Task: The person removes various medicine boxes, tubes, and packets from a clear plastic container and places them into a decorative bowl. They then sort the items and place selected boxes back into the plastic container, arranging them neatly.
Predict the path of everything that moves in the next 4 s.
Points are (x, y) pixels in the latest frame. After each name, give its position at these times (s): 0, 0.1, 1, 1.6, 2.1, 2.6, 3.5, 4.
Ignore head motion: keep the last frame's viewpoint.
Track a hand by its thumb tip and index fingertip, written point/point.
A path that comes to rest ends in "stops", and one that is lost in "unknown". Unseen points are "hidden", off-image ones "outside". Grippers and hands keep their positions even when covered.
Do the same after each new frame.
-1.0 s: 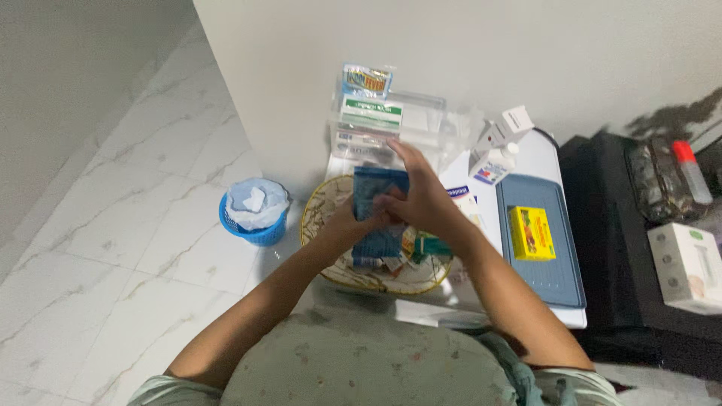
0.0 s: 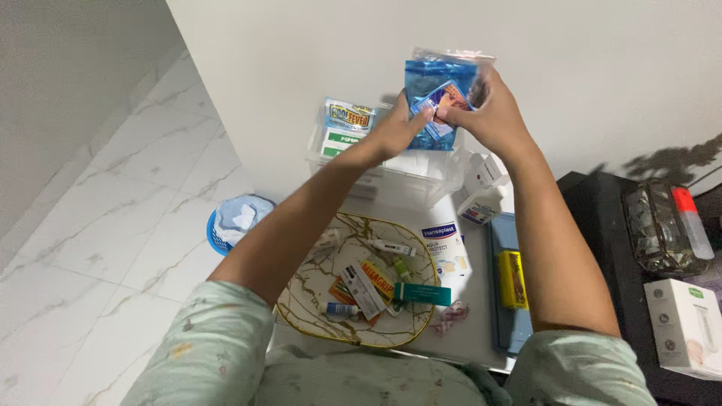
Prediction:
bundle of blue packets and clear zip bag: (440, 99) (441, 99) (402, 140) (411, 148) (404, 154) (419, 141) (419, 151) (425, 116)
left hand: (431, 108)/(422, 83) (433, 111)/(427, 89) (384, 136)/(384, 117) (387, 136)/(393, 128) (397, 150)/(399, 133) (419, 165)/(424, 142) (427, 175)/(430, 163) (417, 140)/(416, 107)
right hand: (439, 110)/(460, 74) (439, 111)/(461, 75) (406, 149)/(415, 121) (425, 153)/(427, 113) (419, 171)/(419, 139) (425, 154)/(439, 132) (427, 167)/(416, 129) (432, 134)/(441, 63)

